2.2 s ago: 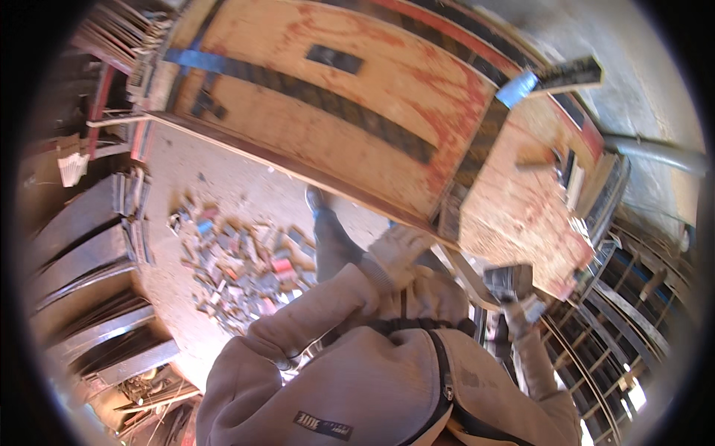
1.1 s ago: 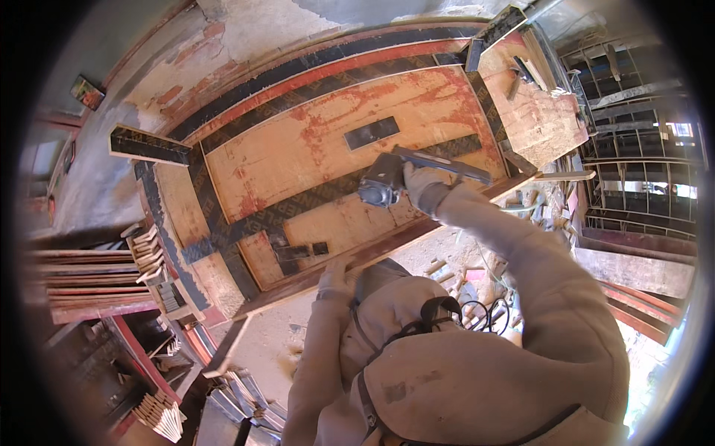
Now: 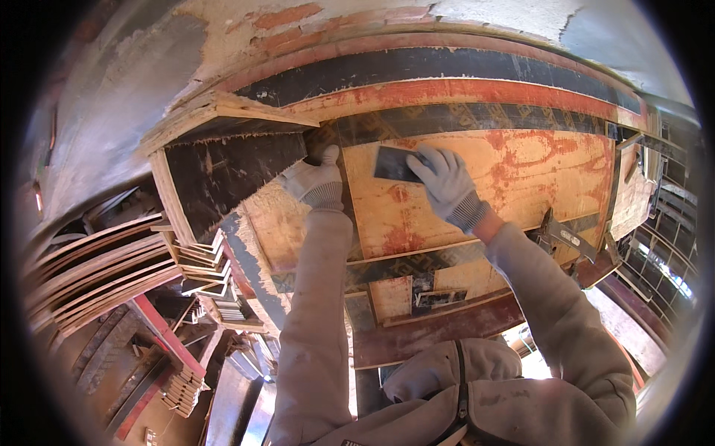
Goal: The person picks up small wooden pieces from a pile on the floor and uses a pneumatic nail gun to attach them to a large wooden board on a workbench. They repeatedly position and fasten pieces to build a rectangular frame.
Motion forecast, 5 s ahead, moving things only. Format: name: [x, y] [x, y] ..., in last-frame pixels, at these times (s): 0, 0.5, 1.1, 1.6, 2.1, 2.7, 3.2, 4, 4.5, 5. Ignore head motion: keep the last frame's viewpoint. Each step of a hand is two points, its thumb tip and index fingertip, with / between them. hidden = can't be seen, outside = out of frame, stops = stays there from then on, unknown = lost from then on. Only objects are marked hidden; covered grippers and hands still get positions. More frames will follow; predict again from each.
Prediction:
pneumatic nail gun: [555, 239] [550, 247] [543, 256] [548, 254] [451, 179] [376, 156] [392, 152] [461, 147] [470, 155] [520, 214]
dark rectangular plywood piece: [402, 165] [331, 141] [362, 132] stops
left hand: [330, 148]/[285, 147] [350, 151]/[302, 149] [324, 150]/[288, 146] [329, 144]/[282, 144] [339, 151]/[292, 144] [332, 152]/[299, 144] [343, 149]/[296, 143] [345, 153]/[288, 144] [344, 149]/[288, 140] [344, 159]/[301, 156]
right hand: [432, 182]/[414, 157] [356, 150]/[345, 132] [558, 261]/[570, 233] [534, 270]/[549, 242] [442, 208]/[446, 216] [361, 184]/[365, 188] [379, 188]/[381, 192] [447, 179]/[442, 185] [452, 187]/[452, 191] [505, 231]/[505, 221]

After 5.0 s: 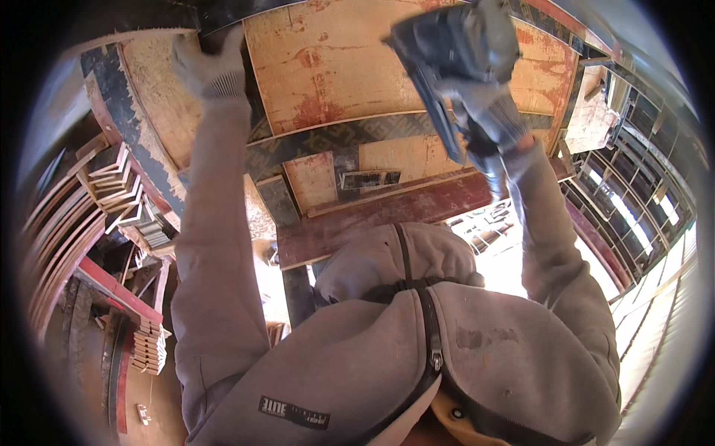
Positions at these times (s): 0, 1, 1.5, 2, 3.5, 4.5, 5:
pneumatic nail gun: [458, 67] [459, 156] [444, 129] [433, 115] [280, 99] [287, 95] [264, 75]
small dark plywood block: [347, 172] [342, 202] [209, 21] [212, 17] [216, 9] [218, 7] [215, 2]
short narrow plywood strip: [371, 180] [354, 173] [336, 172] stops
left hand: [246, 32]/[199, 39] [327, 208]/[341, 168] [244, 27]/[206, 43] [245, 17]/[202, 35] [226, 22]/[197, 13] [220, 27]/[195, 28] [216, 18]/[198, 3]
right hand: [442, 98]/[442, 90] [460, 174]/[464, 158] [436, 152]/[443, 128] [424, 145]/[417, 110] [294, 88]/[293, 76] [309, 85]/[308, 71] [292, 57]/[279, 26]

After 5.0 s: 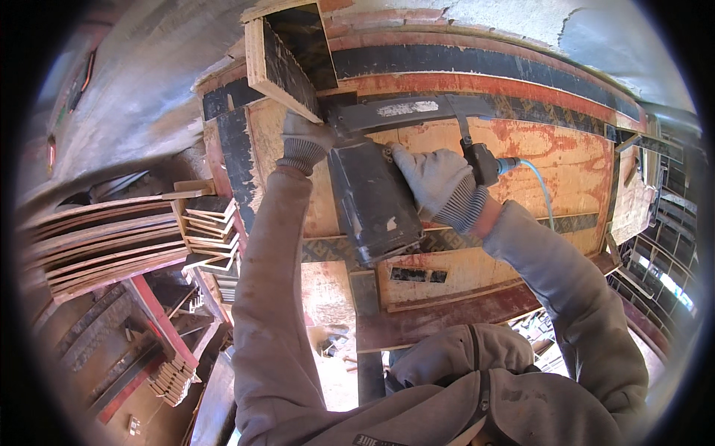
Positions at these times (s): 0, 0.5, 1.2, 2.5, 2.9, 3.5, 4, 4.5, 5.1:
pneumatic nail gun: [385, 184] [386, 183] [512, 257] [451, 276] [428, 245] [399, 245] [402, 244] [407, 294] [403, 297]
short narrow plywood strip: [419, 275] [419, 275] [419, 275] [362, 300] [364, 297] [366, 292] [368, 289] [360, 341] [360, 341]
left hand: [337, 119]/[321, 100] [340, 122]/[325, 97] [408, 274]/[410, 251] [356, 302]/[359, 305] [362, 304]/[351, 302] [365, 303]/[354, 306] [365, 303]/[352, 300] [337, 417]/[367, 404] [343, 382]/[358, 397]
right hand: [408, 173]/[400, 145] [409, 173]/[406, 154] [520, 279]/[530, 240] [455, 302]/[441, 281] [432, 296]/[427, 278] [409, 290]/[420, 291] [415, 287]/[426, 287] [419, 337]/[436, 335] [417, 338]/[432, 336]

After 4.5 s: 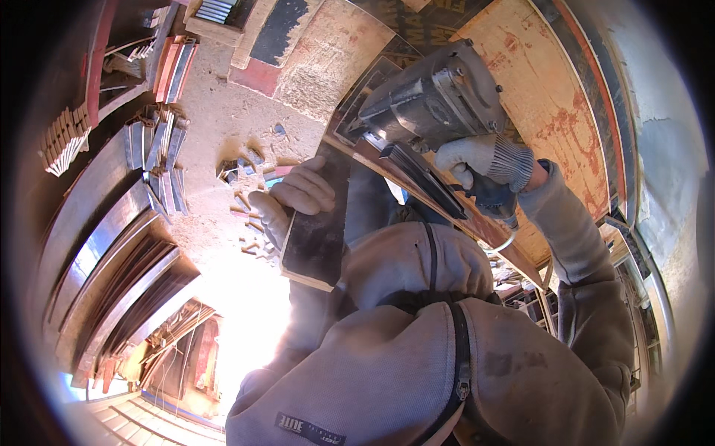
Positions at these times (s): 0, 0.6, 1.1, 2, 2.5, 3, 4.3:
pneumatic nail gun: [433, 117] [419, 121] [474, 185] [438, 328] [548, 296] [566, 282] [568, 279]
tapered dark plywood plank: hidden hidden hidden hidden [617, 272] [617, 272] [617, 258]
left hand: [247, 211]/[310, 211] [273, 171]/[283, 204] [260, 173]/[303, 188] [507, 223]/[497, 218] [518, 250]/[517, 239] [541, 279]/[537, 271] [542, 272]/[539, 264]
right hand: [434, 162]/[456, 174] [432, 161]/[452, 171] [462, 200]/[465, 200] [420, 319]/[420, 318] [534, 289]/[535, 287] [559, 269]/[568, 268] [598, 269]/[595, 271]

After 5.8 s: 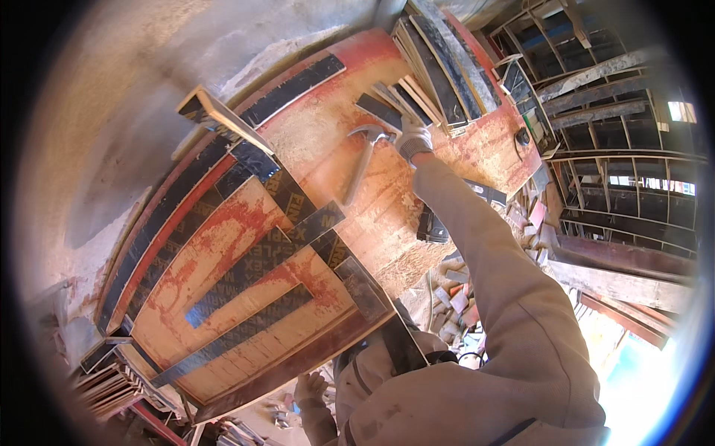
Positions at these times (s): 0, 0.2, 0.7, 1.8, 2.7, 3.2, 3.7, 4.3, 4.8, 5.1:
pneumatic nail gun: [436, 221] [436, 221] [436, 221] [436, 221] [436, 221] [436, 221] [436, 221] [436, 221] [436, 221] [446, 208]
long dark plywood strip: [235, 336] [235, 336] [235, 336] [214, 345] [104, 275] [137, 204] [103, 251] [94, 261] [88, 291] [110, 243]
short black plywood strip: [393, 96] [393, 97] [385, 93] hidden [299, 258] stops
left hand: [298, 376]/[305, 378] [305, 373]/[309, 380] [306, 382]/[306, 394] [229, 363]/[240, 347] [95, 292]/[99, 290] [96, 275]/[100, 268] [126, 162]/[127, 153] [176, 119]/[182, 104] [173, 116]/[175, 107] [183, 113]/[186, 100]
right hand: [395, 136]/[403, 121] [392, 138]/[405, 120] [390, 120]/[404, 95] [276, 307]/[249, 298] [236, 91]/[236, 79] [205, 104]/[228, 89] [199, 113]/[211, 95] [196, 122]/[208, 100] [428, 191]/[426, 183] [449, 224]/[456, 205]

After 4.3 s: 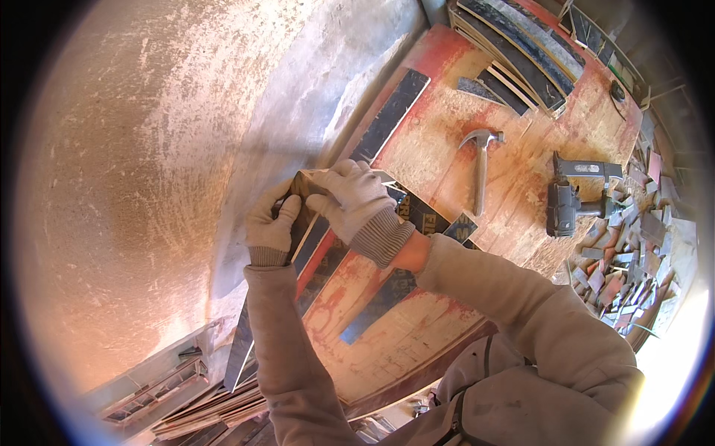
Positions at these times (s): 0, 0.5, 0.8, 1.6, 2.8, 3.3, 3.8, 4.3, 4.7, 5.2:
pneumatic nail gun: [572, 201] [572, 201] [568, 191] [273, 146] [266, 150] [275, 143] [241, 178] [256, 164] [248, 182] [628, 279]
long dark plywood strip: [248, 312] [242, 333] [259, 294] [268, 284] [271, 279] [270, 283] [266, 290] [265, 285] [266, 288] [252, 314]
left hand: [296, 196]/[294, 180] [289, 185]/[287, 175] [299, 184]/[296, 170] [312, 170]/[310, 160] [311, 171]/[309, 159] [312, 170]/[307, 160] [305, 172]/[304, 162] [301, 173]/[302, 164] [301, 172]/[304, 164] [313, 188]/[301, 179]
right hand: [316, 198]/[318, 174] [547, 186]/[544, 178] [575, 208]/[577, 186] [361, 159]/[381, 148] [334, 141]/[357, 130] [336, 135]/[366, 123] [300, 152]/[321, 157] [297, 142]/[326, 149] [291, 162]/[317, 161] [617, 238]/[596, 263]

